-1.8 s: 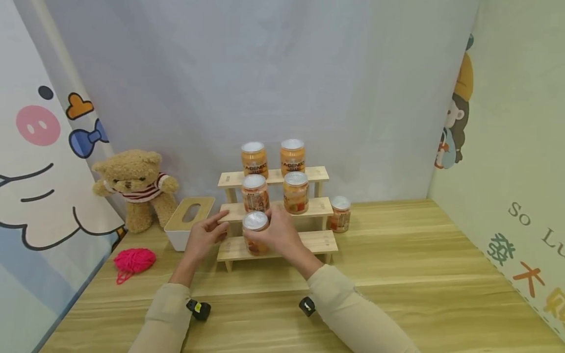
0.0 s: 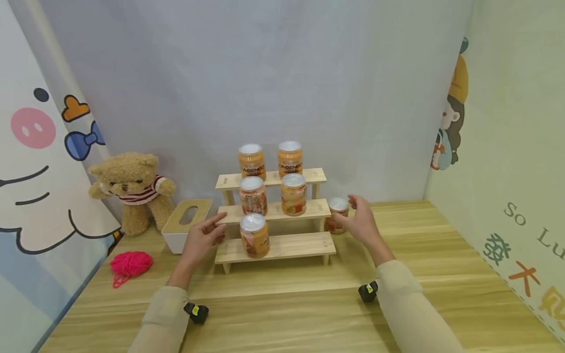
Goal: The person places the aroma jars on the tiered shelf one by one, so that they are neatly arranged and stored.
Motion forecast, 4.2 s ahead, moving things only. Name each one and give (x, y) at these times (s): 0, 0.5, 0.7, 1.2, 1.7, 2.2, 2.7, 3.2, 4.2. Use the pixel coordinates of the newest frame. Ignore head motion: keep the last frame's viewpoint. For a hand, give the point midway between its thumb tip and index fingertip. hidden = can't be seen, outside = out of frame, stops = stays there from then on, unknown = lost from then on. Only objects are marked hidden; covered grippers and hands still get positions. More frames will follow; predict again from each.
orange aroma jar with white lid: (337, 216) (338, 216) (337, 216) (341, 214) (345, 214) (353, 214) (354, 215) (323, 228) (294, 234)
right hand: (334, 203) (333, 204) (331, 205) (335, 202) (337, 202) (347, 201) (345, 202) (315, 214) (287, 224)

